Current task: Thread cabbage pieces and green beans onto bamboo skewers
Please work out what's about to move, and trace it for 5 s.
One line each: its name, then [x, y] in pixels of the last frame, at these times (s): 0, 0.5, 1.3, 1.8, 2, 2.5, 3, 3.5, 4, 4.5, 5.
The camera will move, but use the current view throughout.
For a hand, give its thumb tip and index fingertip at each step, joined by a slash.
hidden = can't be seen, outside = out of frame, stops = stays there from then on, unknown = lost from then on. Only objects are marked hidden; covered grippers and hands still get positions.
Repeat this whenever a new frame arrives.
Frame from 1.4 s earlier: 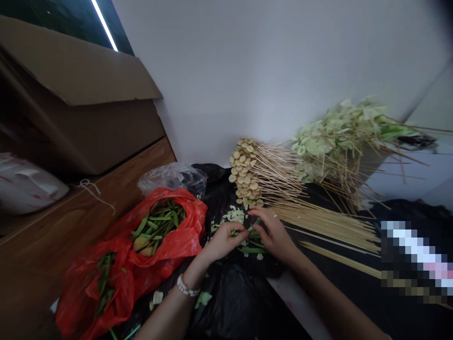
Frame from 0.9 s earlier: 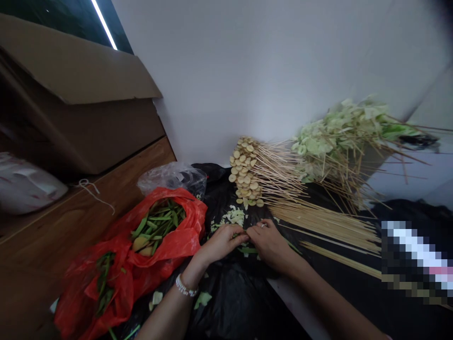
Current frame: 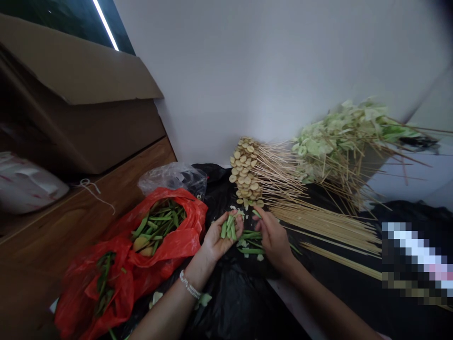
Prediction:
green bean: [292, 246] [292, 246] [253, 226] [250, 225] [249, 227] [246, 226] [258, 221] [247, 226] stops
handful of green bean pieces: [229, 229] [233, 232] [232, 226] [233, 228] [236, 230] [230, 227] [222, 222] [234, 230] [231, 231] [224, 221] [228, 225]
left hand: [229, 214]/[234, 212] [231, 216]/[240, 216] [248, 225]/[249, 220] [248, 226]/[248, 229] [245, 229]/[249, 232] [246, 227]/[245, 229] [238, 217]/[239, 220] [246, 227]/[248, 230] [248, 229]/[251, 234] [237, 216]/[236, 209] [249, 232]/[248, 239]
right hand: [262, 223]/[253, 207] [273, 215]/[272, 218] [257, 226]/[252, 230] [253, 229]/[250, 233] [253, 230]/[254, 235] [252, 232]/[245, 228] [268, 211]/[267, 209] [254, 227]/[249, 225] [253, 230]/[246, 232] [258, 218]/[256, 216] [254, 232]/[246, 229]

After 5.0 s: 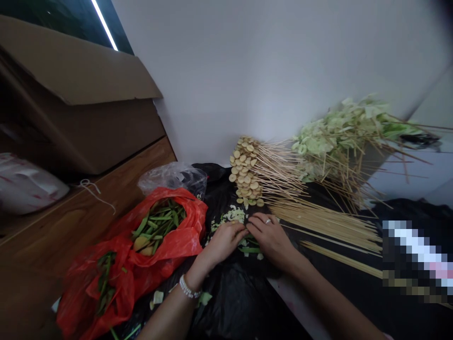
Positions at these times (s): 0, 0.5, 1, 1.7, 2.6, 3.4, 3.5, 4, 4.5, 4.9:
green bean: hidden hidden hidden [246, 227] [248, 224] [248, 231] [248, 231] [260, 223] [257, 220] [249, 228]
handful of green bean pieces: [228, 224] [233, 228] [235, 227] [219, 229] hidden hidden hidden [223, 221] [233, 230] [232, 229]
left hand: [249, 231]/[248, 238] [248, 223]/[248, 235] [248, 224]/[251, 222] [223, 212]/[224, 207] [245, 227]/[250, 222] [249, 235]/[247, 243] [249, 233]/[247, 243] [238, 215]/[235, 224] [248, 228]/[251, 231] [249, 233]/[252, 234]
right hand: [254, 231]/[247, 228] [253, 229]/[250, 235] [251, 229]/[245, 212] [254, 228]/[253, 230] [257, 226]/[251, 223] [253, 234]/[253, 238] [254, 233]/[252, 240] [266, 211]/[262, 211] [263, 216]/[261, 206] [253, 229]/[251, 230]

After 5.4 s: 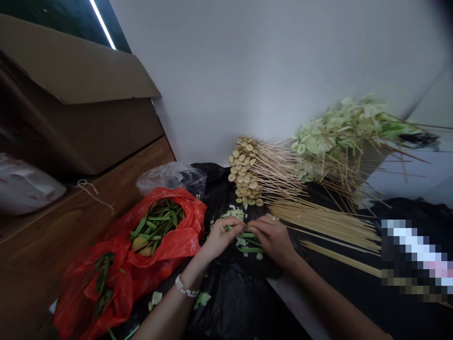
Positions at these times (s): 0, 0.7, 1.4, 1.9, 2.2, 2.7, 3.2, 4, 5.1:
green bean: hidden hidden hidden hidden hidden [246, 234] [247, 234] [245, 213] [247, 226]
handful of green bean pieces: [229, 228] [233, 233] [231, 232] [229, 231] [230, 230] [224, 229] [225, 231] [242, 262] [242, 262]
left hand: [245, 226]/[247, 230] [248, 233]/[246, 238] [248, 236]/[246, 242] [231, 213]/[235, 218] [230, 216]/[234, 216] [227, 213]/[228, 215] [228, 212]/[231, 221] [227, 210]/[228, 219] [247, 226]/[244, 230]
right hand: [251, 227]/[246, 230] [252, 228]/[245, 225] [250, 235]/[249, 238] [256, 220]/[248, 218] [254, 223]/[251, 218] [252, 227]/[247, 227] [254, 237]/[252, 237] [257, 220]/[258, 222] [250, 228]/[246, 223]

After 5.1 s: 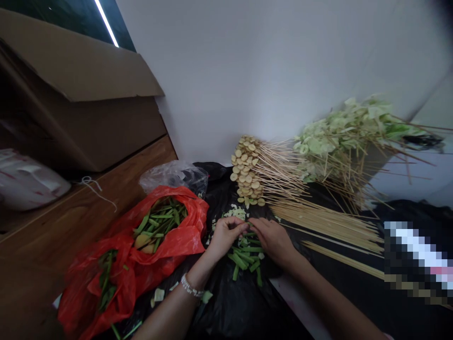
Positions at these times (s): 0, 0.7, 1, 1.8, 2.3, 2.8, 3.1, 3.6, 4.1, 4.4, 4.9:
green bean: [250, 225] [247, 227] [250, 220] [248, 224] [247, 223] [273, 221] [272, 217] [253, 220] [250, 226] [250, 226] [256, 222]
left hand: [250, 225]/[246, 229] [248, 225]/[245, 229] [248, 223]/[249, 217] [245, 229]/[251, 230] [242, 221]/[244, 225] [239, 214]/[238, 206] [256, 236]/[259, 235] [246, 224]/[247, 224] [248, 228]/[248, 234] [250, 225]/[249, 234] [248, 221]/[252, 231]
right hand: [253, 227]/[249, 222] [253, 229]/[246, 226] [255, 224]/[251, 220] [253, 228]/[250, 227] [252, 228]/[247, 222] [279, 206]/[277, 207] [280, 205]/[279, 207] [258, 221]/[254, 209] [255, 227]/[255, 231] [255, 227]/[251, 228] [261, 218]/[255, 218]

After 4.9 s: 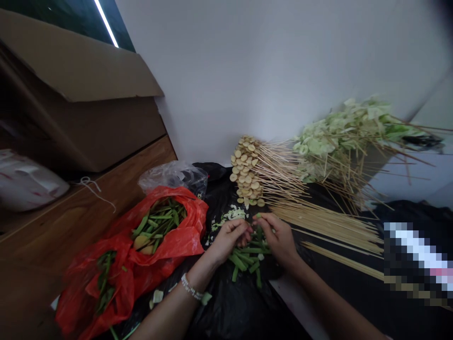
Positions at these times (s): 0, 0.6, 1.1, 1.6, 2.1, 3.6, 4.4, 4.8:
left hand: [247, 222]/[251, 232] [247, 223]/[246, 222] [250, 233]/[246, 239] [249, 225]/[246, 237] [241, 215]/[244, 228] [249, 230]/[248, 237] [231, 209]/[240, 218] [241, 216]/[239, 220]
right hand: [261, 219]/[255, 219] [255, 227]/[249, 210] [255, 232]/[254, 237] [251, 229]/[251, 238] [251, 226]/[245, 231] [253, 231]/[252, 237] [254, 226]/[247, 212] [252, 225]/[248, 208]

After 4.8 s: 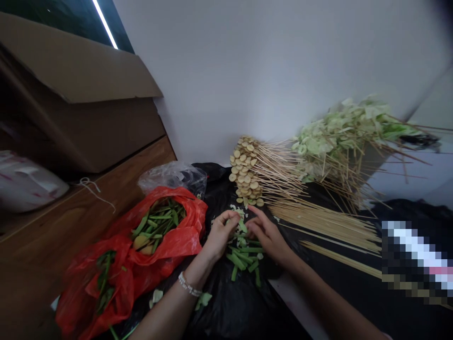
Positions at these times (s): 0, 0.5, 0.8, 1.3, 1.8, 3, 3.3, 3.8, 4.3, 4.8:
green bean: [253, 242] [250, 238] [253, 216] [248, 221] [249, 226] [250, 227] [249, 223] [272, 214] [285, 204] [263, 210]
left hand: [240, 216]/[238, 220] [220, 207]/[222, 210] [222, 206]/[223, 204] [239, 216]/[241, 222] [244, 230]/[249, 231] [237, 218]/[235, 223] [241, 219]/[236, 227] [240, 224]/[243, 227] [229, 215]/[230, 208] [244, 222]/[245, 225]
right hand: [251, 225]/[247, 208] [251, 232]/[250, 235] [261, 218]/[258, 220] [253, 225]/[249, 220] [251, 228]/[251, 231] [255, 221]/[253, 218] [250, 227]/[251, 230] [270, 209]/[264, 209] [286, 198]/[282, 198] [277, 204]/[281, 194]

